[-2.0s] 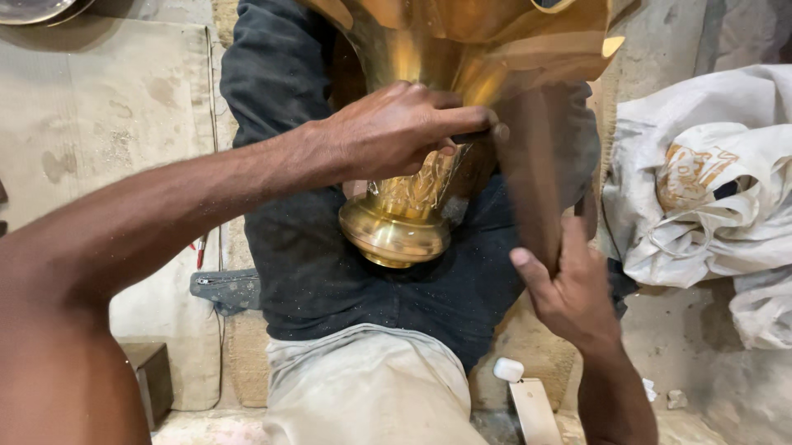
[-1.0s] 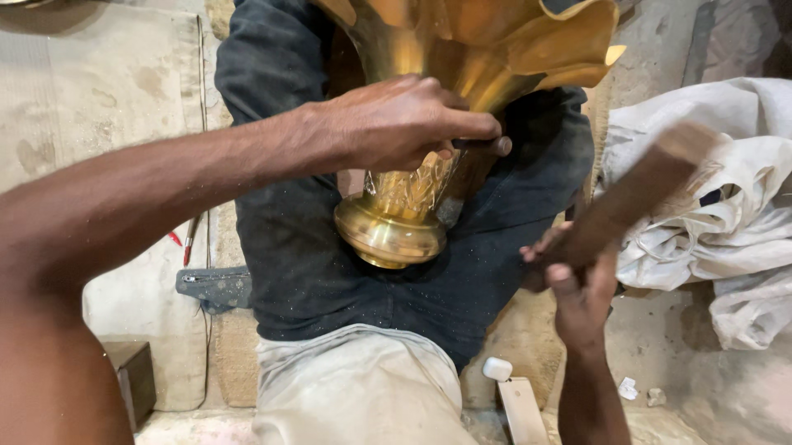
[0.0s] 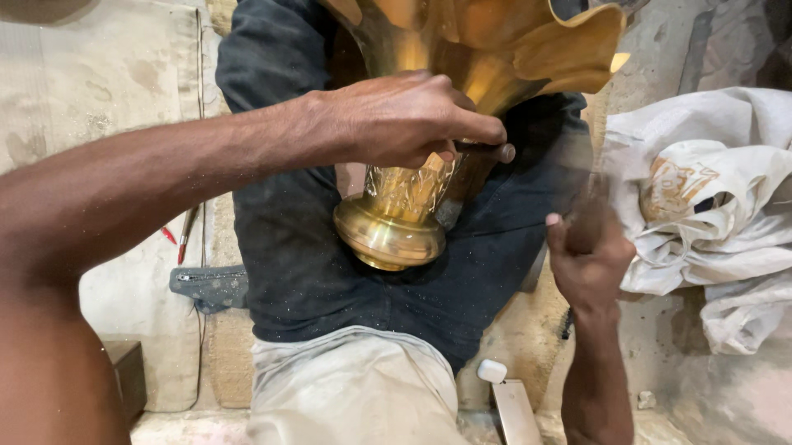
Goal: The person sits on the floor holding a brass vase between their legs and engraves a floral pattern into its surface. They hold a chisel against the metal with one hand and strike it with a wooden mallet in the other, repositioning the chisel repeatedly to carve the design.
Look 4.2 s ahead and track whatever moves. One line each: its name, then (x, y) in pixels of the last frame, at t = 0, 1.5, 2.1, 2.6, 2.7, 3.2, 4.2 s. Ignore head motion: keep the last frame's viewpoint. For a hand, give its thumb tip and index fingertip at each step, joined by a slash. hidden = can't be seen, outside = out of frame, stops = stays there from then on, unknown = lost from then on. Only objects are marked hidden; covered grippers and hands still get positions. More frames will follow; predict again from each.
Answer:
wooden mallet: (589, 213) (576, 193) (578, 182) (652, 204) (576, 193) (638, 229) (659, 90)
metal chisel: (478, 150) (474, 149) (475, 146) (476, 148) (475, 145) (475, 146) (448, 108)
left hand: (449, 152)/(503, 140) (446, 144)/(501, 145) (444, 142)/(495, 141) (442, 138)/(495, 136) (443, 136)/(492, 136) (446, 138)/(490, 134) (441, 125)/(467, 91)
right hand: (557, 223)/(584, 218) (575, 214)/(598, 219) (576, 215)/(603, 223) (576, 212)/(608, 210) (572, 215)/(605, 213) (589, 213)/(615, 213) (636, 156)/(651, 128)

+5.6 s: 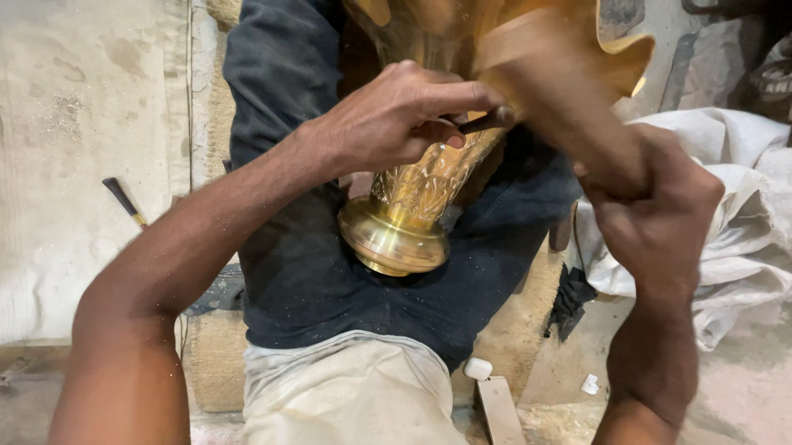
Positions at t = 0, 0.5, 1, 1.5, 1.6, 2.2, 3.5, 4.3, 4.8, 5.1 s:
wooden mallet: (575, 111) (654, 121) (552, 140) (601, 124) (645, 121) (621, 128) (512, 119) (532, 119) (565, 120) (588, 122)
metal chisel: (479, 124) (480, 125) (474, 126) (459, 101) (459, 99) (456, 102) (438, 113) (477, 130) (486, 126) (488, 126)
left hand: (462, 135)/(502, 111) (459, 134)/(503, 111) (457, 123)/(505, 100) (453, 116)/(473, 69) (453, 116)/(472, 70) (440, 113)/(465, 81) (449, 121)/(458, 90) (467, 141)/(507, 111) stops
right hand: (580, 170)/(623, 152) (588, 169)/(611, 162) (569, 198)/(601, 189) (552, 216)/(587, 195) (579, 195)/(610, 171) (587, 198)/(627, 138) (582, 223)/(611, 170) (580, 173)/(609, 163) (592, 171)/(619, 169) (582, 169)/(608, 175)

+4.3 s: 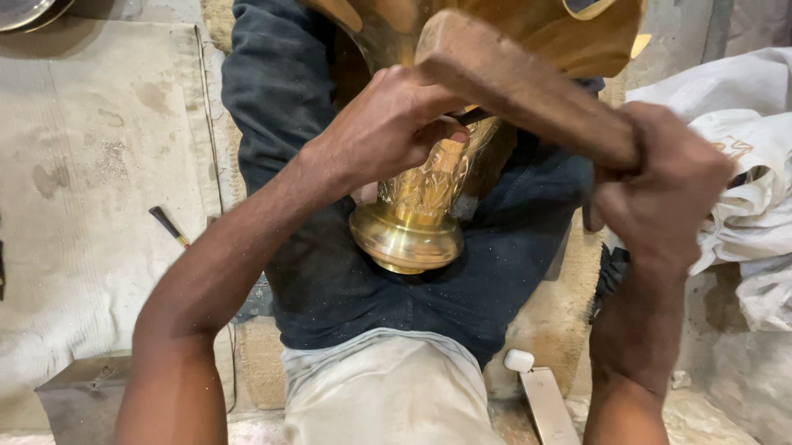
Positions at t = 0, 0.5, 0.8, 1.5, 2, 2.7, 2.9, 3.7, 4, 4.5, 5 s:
wooden mallet: (535, 96) (570, 92) (594, 91) (542, 83) (735, 122) (608, 79) (549, 86) (622, 84) (741, 75) (652, 72) (585, 71)
metal chisel: (470, 117) (477, 113) (479, 113) (477, 111) (477, 107) (477, 111) (470, 111) (475, 107) stops
left hand: (463, 130)/(497, 94) (465, 130)/(502, 91) (461, 130)/(496, 91) (451, 121)/(498, 89) (462, 121)/(495, 86) (456, 124)/(493, 90) (459, 123)/(494, 92) (460, 123)/(492, 88) (457, 116)/(498, 88) (455, 117)/(495, 82) (457, 114)/(491, 78)
right hand: (595, 147)/(625, 132) (607, 143)/(637, 137) (594, 143)/(624, 145) (599, 137)/(626, 129) (620, 136)/(647, 140) (591, 128)/(616, 115) (596, 131)/(621, 128) (598, 142)/(623, 126) (602, 123)/(628, 117) (613, 136)/(632, 118) (619, 125)/(636, 126)

